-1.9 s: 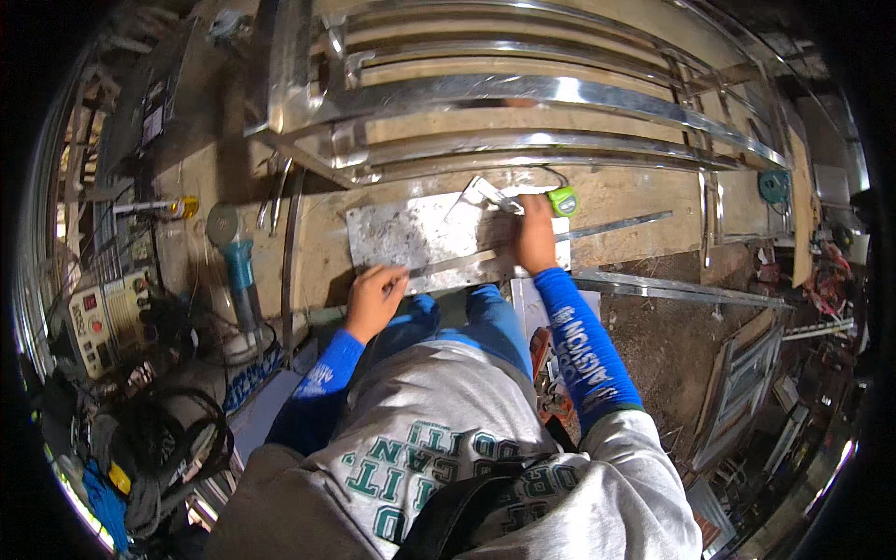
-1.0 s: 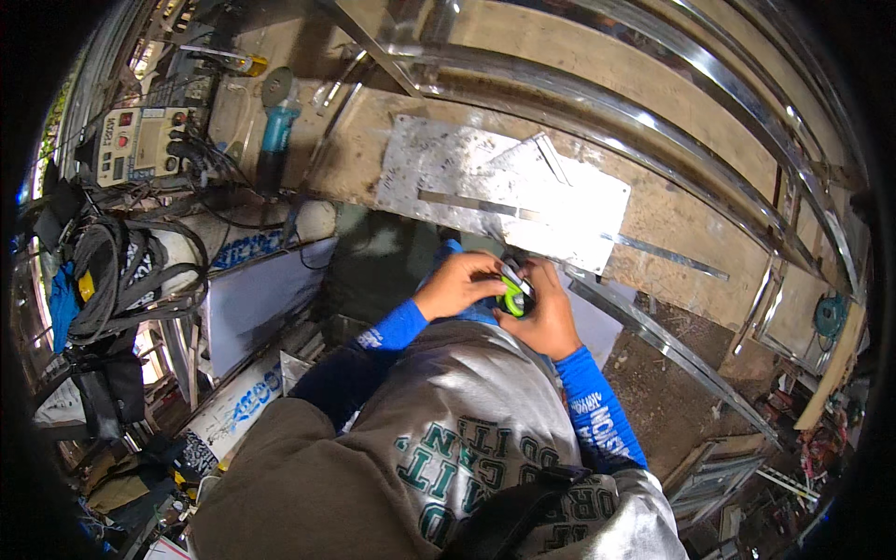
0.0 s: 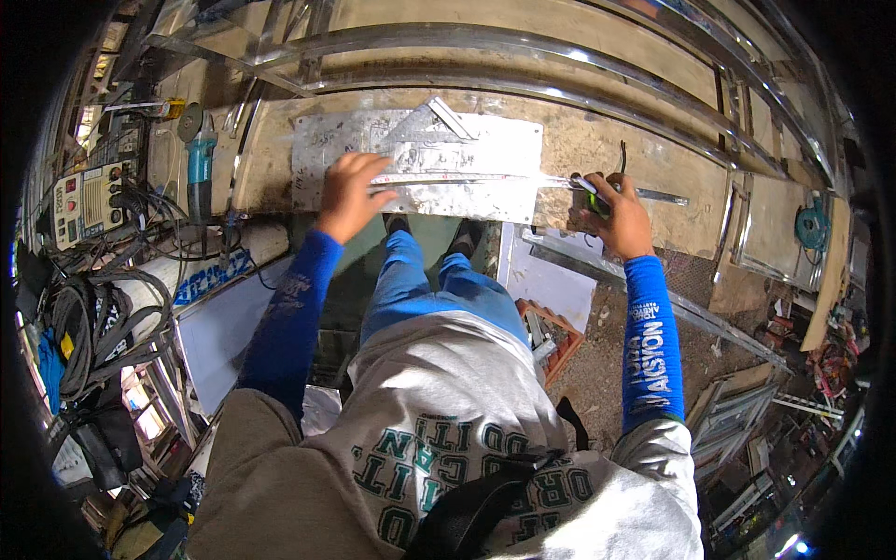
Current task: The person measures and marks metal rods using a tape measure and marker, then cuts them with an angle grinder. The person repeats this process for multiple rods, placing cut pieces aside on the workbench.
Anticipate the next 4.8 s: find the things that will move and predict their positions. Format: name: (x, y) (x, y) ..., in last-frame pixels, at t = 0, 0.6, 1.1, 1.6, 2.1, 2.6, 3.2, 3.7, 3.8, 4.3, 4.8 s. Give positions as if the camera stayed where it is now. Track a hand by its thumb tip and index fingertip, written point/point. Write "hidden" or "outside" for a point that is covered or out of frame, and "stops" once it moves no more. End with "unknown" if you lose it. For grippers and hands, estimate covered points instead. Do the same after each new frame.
green tape measure: (598, 199) (620, 199) (665, 210) (664, 204) (652, 202) (647, 200) (662, 208) stops
flat metal strip: (529, 183) (443, 170) (465, 173) (469, 173) (463, 170) (462, 171) (473, 182) (470, 182) (474, 185) (459, 178) (459, 178)
white and red marker: hidden hidden hidden hidden hidden hidden hidden (655, 240) (655, 235) (652, 203) (654, 198)
left hand: (389, 190)/(386, 162) (348, 178)/(352, 162) (344, 177)/(347, 164) (347, 178)/(348, 163) (386, 167)/(387, 152) (392, 166)/(377, 146) (395, 174)/(385, 163) (399, 173)/(388, 166) (395, 176)/(385, 168) (386, 174)/(379, 166) (384, 174)/(377, 165)
right hand: (588, 216)/(592, 178) (609, 214)/(613, 180) (653, 223)/(658, 192) (655, 218)/(658, 185) (655, 214)/(663, 186) (649, 210)/(666, 189) (646, 221)/(677, 190) (670, 226)/(673, 209) (671, 219)/(665, 194) (635, 206)/(630, 210) (645, 212)/(635, 208)

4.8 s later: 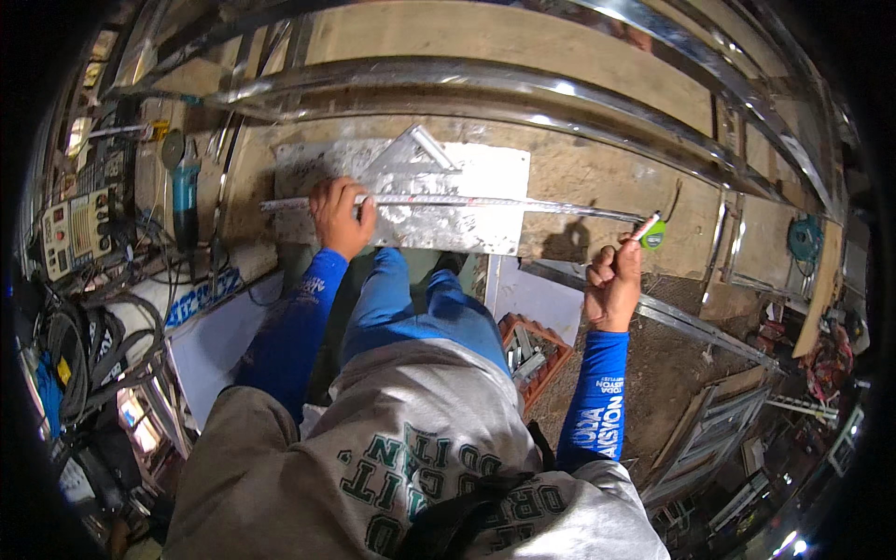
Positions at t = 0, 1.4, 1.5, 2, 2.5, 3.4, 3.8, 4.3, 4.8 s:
green tape measure: (651, 232) (614, 228) (611, 230) (591, 230) (574, 226) (572, 226) (577, 227) (581, 227) (637, 235)
white and red marker: (643, 230) (453, 215) (453, 214) (430, 223) (432, 221) (430, 221) (433, 221) (463, 221) (672, 234)
right hand: (633, 243)/(623, 238) (425, 207)/(426, 202) (426, 205)/(426, 202) (404, 211)/(409, 209) (403, 211)/(410, 209) (403, 210)/(410, 211) (402, 211)/(411, 211) (433, 212)/(436, 209) (633, 246)/(660, 219)

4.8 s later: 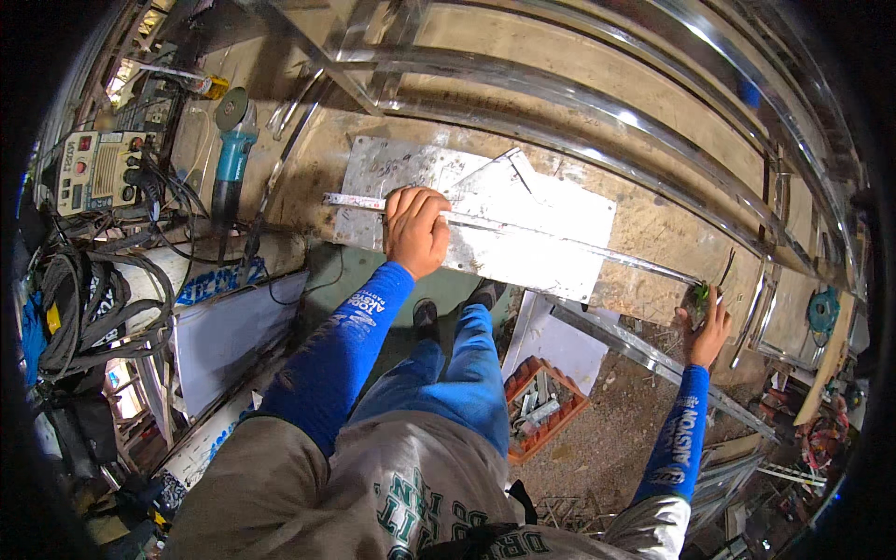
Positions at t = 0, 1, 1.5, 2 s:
green tape measure: (699, 297) (706, 318) (663, 411) (568, 417)
white and red marker: (718, 298) (703, 308) (658, 412) (571, 422)
left hand: (441, 221)/(445, 208) (419, 172)/(422, 168) (410, 237)/(410, 220) (395, 249)/(394, 243)
right hand: (681, 307)/(710, 283) (682, 329)/(698, 304) (646, 397)/(673, 382) (564, 406)/(587, 402)

